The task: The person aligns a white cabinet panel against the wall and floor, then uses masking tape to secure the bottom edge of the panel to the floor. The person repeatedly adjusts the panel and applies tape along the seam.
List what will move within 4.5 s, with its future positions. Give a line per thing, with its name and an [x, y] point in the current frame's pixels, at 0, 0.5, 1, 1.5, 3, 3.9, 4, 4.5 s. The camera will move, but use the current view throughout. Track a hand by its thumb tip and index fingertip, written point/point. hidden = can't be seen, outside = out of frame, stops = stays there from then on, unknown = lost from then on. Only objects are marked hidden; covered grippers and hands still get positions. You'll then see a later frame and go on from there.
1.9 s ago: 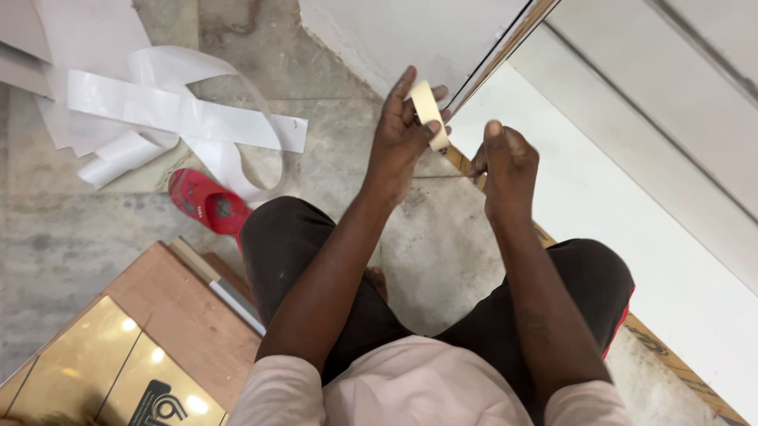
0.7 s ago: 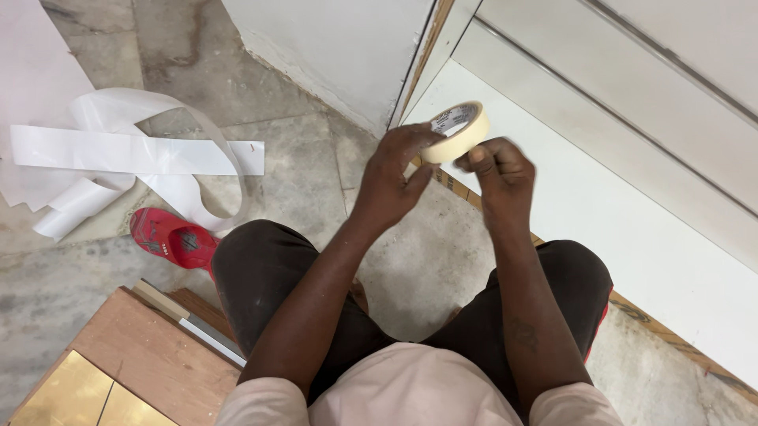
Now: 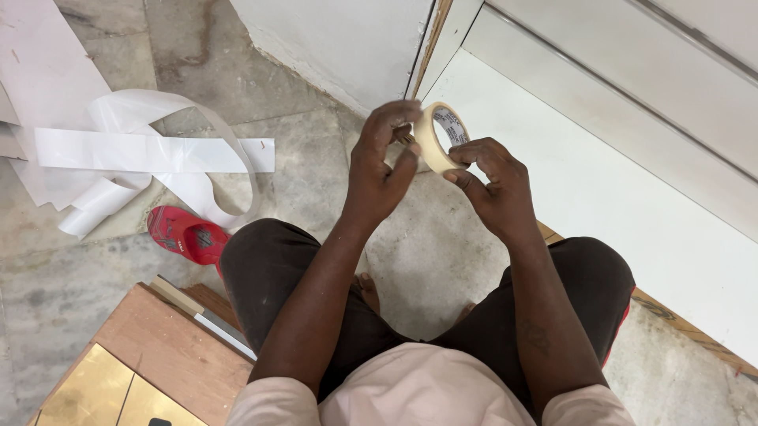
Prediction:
left hand: [413, 149]/[416, 111] [434, 150]/[430, 131] [433, 144]/[430, 124] [423, 141]/[417, 134] [416, 145]/[415, 150] [414, 144]/[415, 150] [411, 143]/[417, 152] [411, 141]/[407, 143]
right hand: [443, 175]/[452, 159] [444, 166]/[457, 152] [444, 162]/[456, 154] [443, 158]/[457, 150] [420, 135]/[421, 122] [423, 119]/[422, 111] [423, 115]/[425, 110] [423, 106]/[430, 97]

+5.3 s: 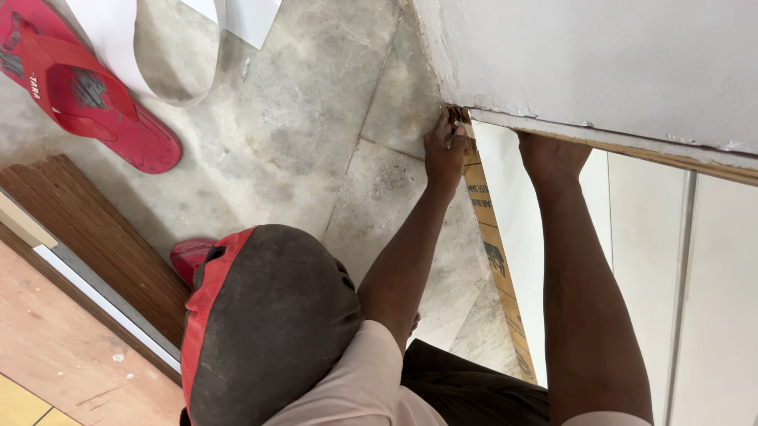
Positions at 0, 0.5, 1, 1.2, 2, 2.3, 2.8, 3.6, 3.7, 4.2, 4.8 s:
roll of cream masking tape: hidden hidden hidden hidden hidden hidden hidden hidden [547, 150] [502, 144] [515, 143]
left hand: [463, 126]/[445, 111] [466, 123]/[453, 107] [468, 120]/[450, 107] [468, 119]/[451, 107] [492, 124]/[447, 118] [495, 123]/[448, 118] [498, 123]/[447, 119] [505, 120]/[448, 117] [506, 118]/[449, 114] [468, 150]/[457, 125] [469, 163]/[454, 124]
right hand: [517, 116]/[536, 112] [520, 114]/[538, 113] [519, 113]/[538, 110] [519, 113]/[537, 111] [515, 109]/[521, 112] [512, 112]/[513, 104] [510, 113]/[518, 121] [563, 139]/[566, 140] [531, 146]/[542, 141] [496, 151]/[508, 137] [504, 147]/[520, 144]

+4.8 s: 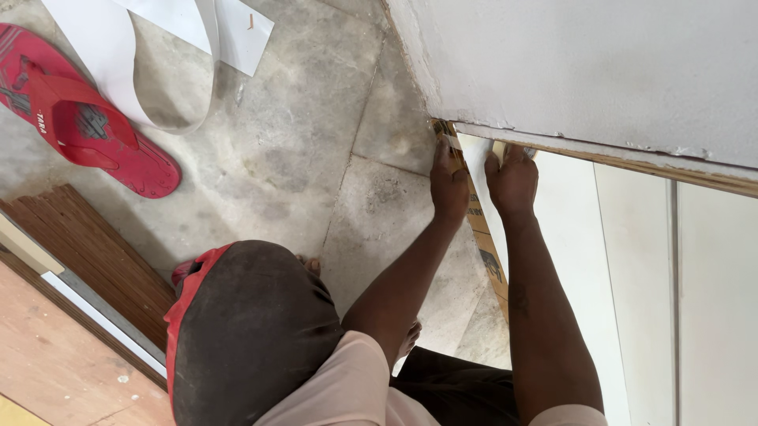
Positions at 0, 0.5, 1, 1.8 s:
left hand: [459, 172]/[442, 136] [444, 157]/[431, 125] [441, 151]/[432, 123] [450, 164]/[451, 125]

